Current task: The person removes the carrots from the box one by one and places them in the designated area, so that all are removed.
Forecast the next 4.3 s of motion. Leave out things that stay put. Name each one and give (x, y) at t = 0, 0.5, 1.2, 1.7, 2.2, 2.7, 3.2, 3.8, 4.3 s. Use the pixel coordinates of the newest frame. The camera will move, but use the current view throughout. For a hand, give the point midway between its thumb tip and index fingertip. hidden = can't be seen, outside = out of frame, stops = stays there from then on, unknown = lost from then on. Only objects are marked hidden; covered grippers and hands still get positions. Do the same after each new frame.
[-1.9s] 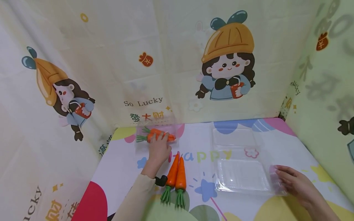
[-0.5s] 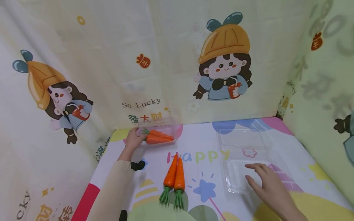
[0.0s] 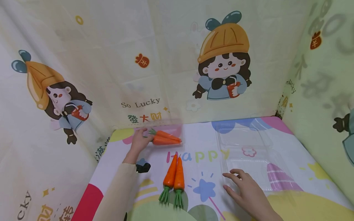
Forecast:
clear plastic clamshell box: (164, 138) (177, 138) (195, 137) (206, 140) (210, 141) (213, 145) (214, 152) (213, 155) (213, 157)
clear plastic clamshell box: (248, 158) (255, 157) (269, 151) (272, 148) stops
orange toy carrot: (163, 141) (175, 142) (193, 144) (204, 145) (209, 148) (212, 154) (214, 161) (214, 165) (213, 165)
orange toy carrot: (165, 135) (177, 136) (194, 138) (205, 139) (210, 142) (213, 146) (214, 153) (213, 156) (212, 157)
left hand: (148, 133) (160, 135) (178, 137) (189, 138) (194, 140) (197, 146) (197, 153) (187, 166) (188, 171)
right hand: (224, 184) (230, 181) (253, 174) (261, 169) (252, 160) (241, 157) (244, 161) (245, 168) (245, 170)

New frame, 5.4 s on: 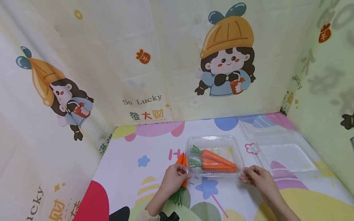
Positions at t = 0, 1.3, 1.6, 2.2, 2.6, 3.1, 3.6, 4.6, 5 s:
orange toy carrot: (213, 166) (213, 166) (212, 166) (212, 166) (212, 167) (214, 172) (214, 175) stops
orange toy carrot: (213, 157) (213, 157) (213, 157) (213, 157) (213, 158) (215, 162) (215, 165) stops
left hand: (189, 177) (189, 168) (189, 162) (186, 148) (183, 137) (184, 132) (185, 135) (188, 144) (205, 161)
right hand: (245, 172) (248, 165) (245, 161) (240, 159) (239, 160) (243, 164) stops

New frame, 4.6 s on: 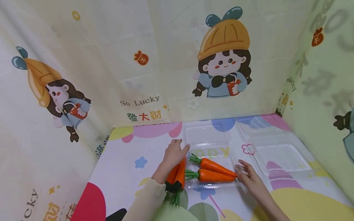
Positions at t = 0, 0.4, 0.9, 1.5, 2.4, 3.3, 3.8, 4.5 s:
orange toy carrot: (211, 176) (211, 176) (212, 176) (212, 176) (198, 163) (172, 156) (165, 161) (166, 167)
left hand: (186, 145) (203, 161) (210, 179) (209, 180) (197, 169) (168, 162) (163, 166) (162, 172)

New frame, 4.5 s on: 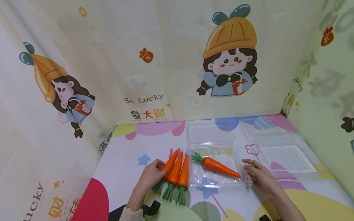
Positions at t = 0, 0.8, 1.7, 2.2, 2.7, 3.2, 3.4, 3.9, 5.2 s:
orange toy carrot: (217, 166) (217, 166) (217, 166) (217, 166) (217, 166) (218, 167) (218, 167) (217, 167) (218, 155)
left hand: (165, 170) (167, 168) (185, 159) (199, 160) (214, 164) (222, 170) (221, 169) (220, 167) (218, 158)

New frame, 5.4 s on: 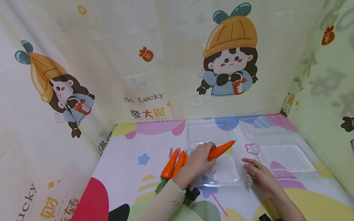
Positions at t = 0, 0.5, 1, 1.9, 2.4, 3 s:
orange toy carrot: (217, 152) (211, 145) (204, 146) (185, 144) (172, 148) (162, 156)
left hand: (217, 155) (211, 148) (204, 146) (185, 144) (171, 149) (161, 155)

